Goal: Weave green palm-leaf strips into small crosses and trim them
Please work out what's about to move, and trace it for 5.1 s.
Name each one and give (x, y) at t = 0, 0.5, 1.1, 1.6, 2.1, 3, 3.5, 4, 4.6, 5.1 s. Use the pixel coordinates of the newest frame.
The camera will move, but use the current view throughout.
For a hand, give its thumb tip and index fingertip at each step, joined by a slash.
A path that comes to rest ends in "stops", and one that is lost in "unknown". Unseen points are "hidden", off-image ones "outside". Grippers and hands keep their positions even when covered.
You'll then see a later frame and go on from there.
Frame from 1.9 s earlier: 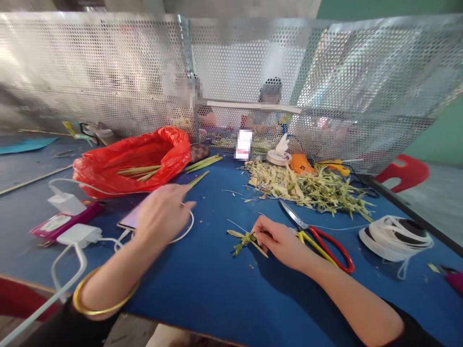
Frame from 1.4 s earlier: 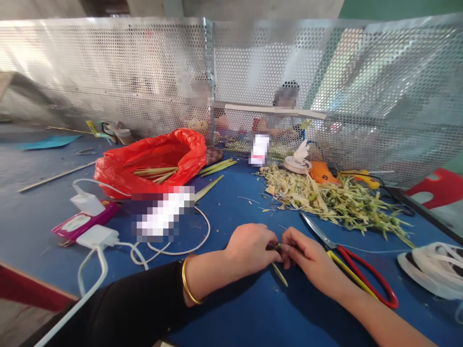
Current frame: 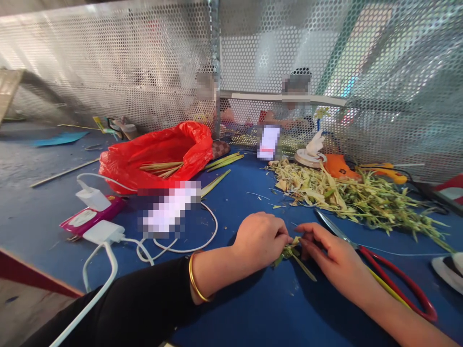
woven green palm-leaf cross: (292, 251) (293, 250) (289, 256) (290, 259) (304, 241) (295, 245) (299, 248) (306, 241) (285, 227) (286, 228)
left hand: (290, 237)/(285, 242) (287, 239)/(286, 241) (284, 240)/(287, 247) (289, 228)/(293, 233) (299, 219)/(282, 213) (303, 229)/(312, 244) (328, 257)/(325, 251) (312, 249)/(315, 245) (300, 224)/(296, 233) (305, 232)/(298, 240)
right hand: (301, 239)/(296, 234) (303, 236)/(295, 235) (292, 246)/(291, 249) (295, 244)/(298, 254) (321, 224)/(322, 237) (309, 246)/(296, 244) (306, 242)/(305, 253) (317, 226)/(320, 240) (326, 221)/(324, 231) (305, 234)/(308, 248)

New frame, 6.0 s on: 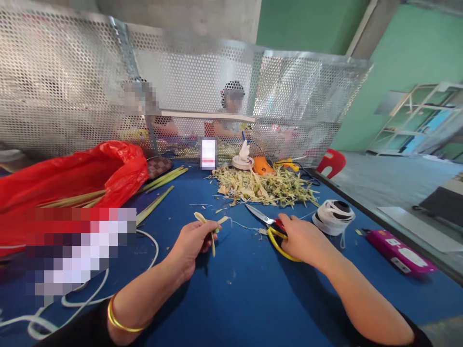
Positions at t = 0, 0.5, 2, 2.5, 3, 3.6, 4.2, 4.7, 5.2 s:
woven green palm-leaf cross: (213, 227) (217, 202) (235, 194) (241, 191) (244, 212) (248, 222) (244, 227) (232, 215) (214, 203)
scissors with red and yellow handles: (276, 229) (281, 211) (269, 206) (278, 193) (271, 216) (267, 211) (267, 211) (267, 218) (271, 210)
left hand: (220, 223)/(219, 229) (225, 197)/(223, 202) (243, 189)/(240, 193) (246, 185)/(244, 189) (246, 212)/(244, 216) (251, 229)/(244, 215) (244, 229)/(245, 231) (234, 217)/(229, 218) (213, 203)/(211, 205)
right hand: (291, 238)/(281, 221) (274, 206)/(265, 207) (252, 208)/(264, 216) (264, 202)/(264, 191) (267, 218)/(264, 213) (258, 222)/(256, 224) (259, 237)/(248, 234) (274, 222)/(271, 216) (268, 215)/(262, 199)

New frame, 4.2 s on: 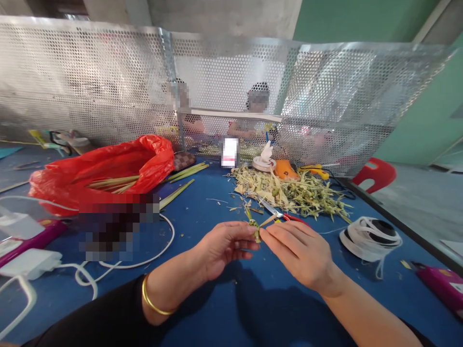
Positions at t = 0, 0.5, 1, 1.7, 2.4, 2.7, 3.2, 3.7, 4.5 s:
woven green palm-leaf cross: (256, 227) (245, 214) (228, 198) (263, 237) (264, 236) (238, 202) (228, 197) stops
scissors with red and yellow handles: (282, 217) (282, 223) (288, 215) (284, 217) (281, 221) (283, 221) (279, 229) (279, 231) (277, 234)
left hand: (256, 229)/(257, 232) (246, 216)/(241, 216) (227, 199)/(225, 201) (267, 240)/(263, 234) (265, 239)/(265, 231) (241, 207)/(240, 201) (234, 201)/(232, 194) stops
right hand: (271, 241)/(259, 236) (290, 230)/(288, 223) (284, 220)/(279, 203) (265, 221)/(268, 207) (265, 220)/(264, 211) (270, 236)/(268, 204) (267, 249)/(264, 215) (268, 237)/(263, 225) (267, 235)/(258, 215)

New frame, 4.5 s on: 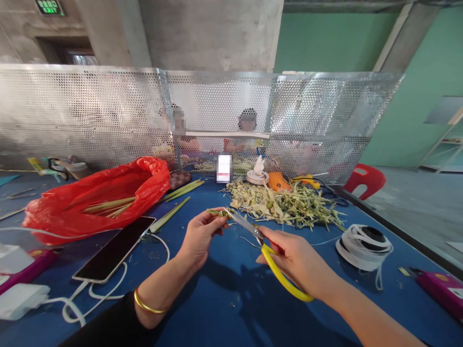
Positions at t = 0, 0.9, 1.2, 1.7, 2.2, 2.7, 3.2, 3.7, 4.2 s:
woven green palm-leaf cross: (221, 213) (220, 213) (222, 216) (225, 218) (226, 218) (232, 219) (244, 235) (255, 244) (256, 251)
scissors with red and yellow handles: (268, 249) (268, 250) (265, 253) (264, 255) (264, 254) (280, 231) (275, 235) (273, 241) (271, 245)
left hand: (228, 218)/(226, 212) (229, 215)/(227, 217) (232, 219)/(231, 221) (236, 223)/(234, 222) (235, 222)/(232, 225) (234, 223)/(232, 217) (247, 238)/(243, 230) (259, 252)/(251, 243) (259, 250)/(257, 245)
right hand: (262, 250)/(253, 231) (258, 262)/(255, 240) (254, 266)/(256, 245) (265, 257)/(254, 245) (270, 256)/(255, 246) (267, 231)/(267, 220) (259, 243)/(261, 222) (256, 251)/(260, 228) (256, 249)/(258, 230)

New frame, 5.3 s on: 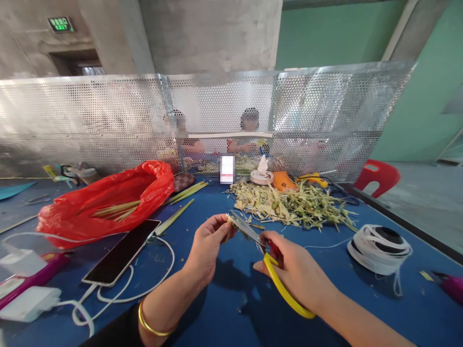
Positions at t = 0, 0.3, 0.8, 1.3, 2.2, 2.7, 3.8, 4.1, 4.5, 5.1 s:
woven green palm-leaf cross: (231, 222) (233, 225) (240, 230) (240, 230) (241, 234) (248, 239) (263, 251) (262, 249) (267, 257) (265, 249)
scissors with red and yellow handles: (268, 254) (268, 255) (269, 256) (269, 255) (288, 243) (283, 235) (283, 262) stops
left hand: (234, 221)/(232, 222) (237, 223)/(236, 225) (239, 225)/(238, 227) (239, 223)/(238, 224) (239, 225)/(238, 228) (247, 232)/(245, 233) (267, 255)/(261, 242) (270, 262)/(269, 261) (271, 264)/(272, 273) (269, 260)/(262, 275)
right hand: (259, 262)/(263, 250) (260, 262)/(261, 245) (258, 263)/(258, 248) (260, 259)/(256, 245) (290, 243)/(287, 233) (270, 237)/(271, 227) (266, 246)/(268, 250) (264, 248)/(266, 248) (266, 256)/(268, 258) (271, 252)/(265, 241)

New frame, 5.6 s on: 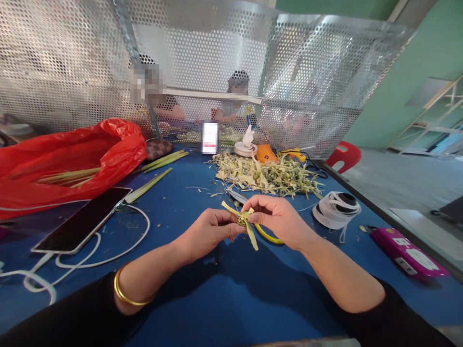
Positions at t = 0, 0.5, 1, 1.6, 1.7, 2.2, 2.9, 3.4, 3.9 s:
woven green palm-leaf cross: (243, 218) (236, 207) (233, 208) (230, 210) (230, 211) (224, 208) (211, 195) (200, 186) (204, 190)
scissors with red and yellow handles: (260, 223) (260, 223) (260, 223) (260, 223) (260, 223) (258, 216) (266, 205) (263, 208) (259, 218)
left hand: (246, 226)/(241, 237) (242, 216)/(238, 223) (238, 210)/(236, 213) (234, 207)/(233, 216) (235, 208)/(233, 217) (233, 208)/(229, 217) (218, 194)/(215, 202) (206, 182)/(205, 189) (211, 189)/(212, 194)
right hand: (246, 217)/(243, 215) (240, 219)/(244, 222) (246, 210)/(246, 207) (244, 209)/(245, 208) (244, 206)/(245, 215) (256, 211)/(256, 210) (270, 210)/(259, 193) (258, 220)/(252, 194) (247, 225)/(243, 212)

